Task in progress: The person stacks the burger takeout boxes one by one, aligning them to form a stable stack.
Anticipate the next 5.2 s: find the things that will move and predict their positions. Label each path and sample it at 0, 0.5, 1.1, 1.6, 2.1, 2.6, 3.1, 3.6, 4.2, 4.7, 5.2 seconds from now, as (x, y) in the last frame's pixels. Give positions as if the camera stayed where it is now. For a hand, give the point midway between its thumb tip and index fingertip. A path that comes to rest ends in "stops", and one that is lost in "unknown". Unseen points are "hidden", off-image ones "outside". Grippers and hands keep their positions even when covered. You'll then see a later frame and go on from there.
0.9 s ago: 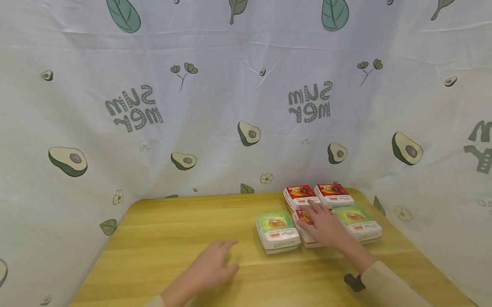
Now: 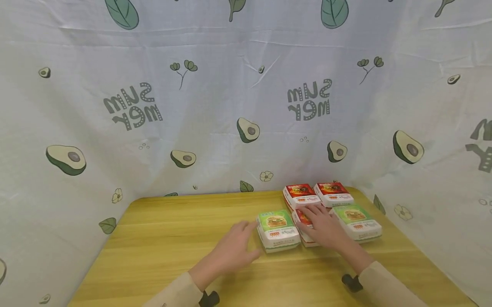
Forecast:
green and white burger box: (278, 230) (278, 230) (278, 229) (278, 229) (279, 230) (278, 230) (272, 230) (263, 229) (250, 228) (235, 228) (229, 227)
left hand: (268, 236) (281, 228) (287, 225) (291, 226) (290, 229) (289, 230) (284, 230) (274, 229) (259, 229) (245, 228) (239, 227)

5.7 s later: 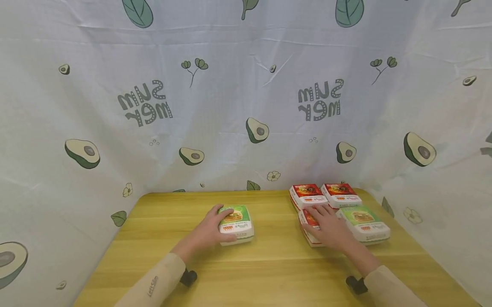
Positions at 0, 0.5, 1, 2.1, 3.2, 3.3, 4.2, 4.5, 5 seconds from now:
right hand: (313, 218) (313, 217) (313, 218) (314, 218) (312, 218) (312, 220) (317, 227) stops

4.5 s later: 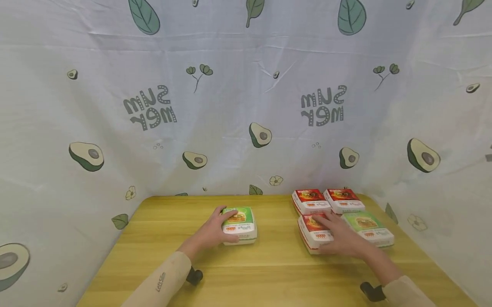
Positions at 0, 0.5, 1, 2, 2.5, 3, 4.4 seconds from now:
red and white burger box: (318, 233) (318, 234) (318, 234) (317, 232) (313, 229) (309, 228) (301, 220)
right hand: (324, 235) (323, 235) (323, 236) (322, 231) (319, 229) (317, 228) (308, 221)

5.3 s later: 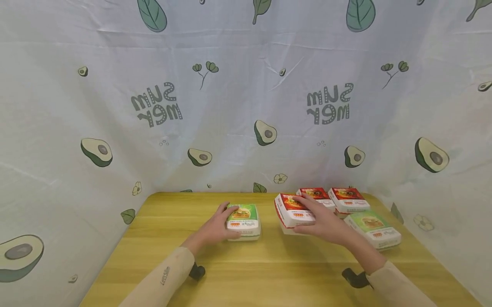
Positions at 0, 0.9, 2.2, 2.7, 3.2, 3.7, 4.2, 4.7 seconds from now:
red and white burger box: (295, 212) hidden (264, 202) (260, 202) (256, 203) (252, 205) stops

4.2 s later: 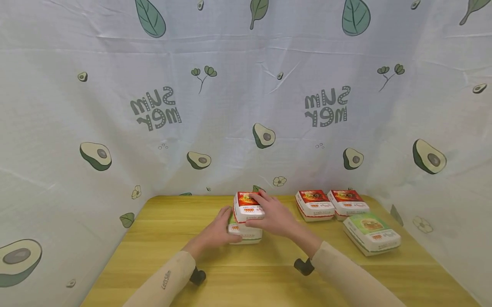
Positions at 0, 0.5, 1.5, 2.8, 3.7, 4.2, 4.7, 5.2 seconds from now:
left hand: (248, 223) (249, 223) (249, 222) (250, 222) (249, 221) (249, 221) (245, 215) (246, 213)

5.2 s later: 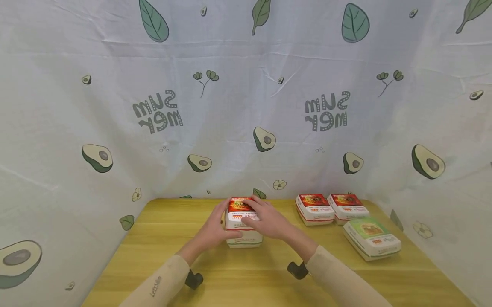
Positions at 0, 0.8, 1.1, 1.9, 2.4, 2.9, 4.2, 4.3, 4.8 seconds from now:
right hand: (251, 211) (251, 211) (251, 212) (251, 211) (251, 211) (256, 208) (287, 206) (289, 206) (301, 203)

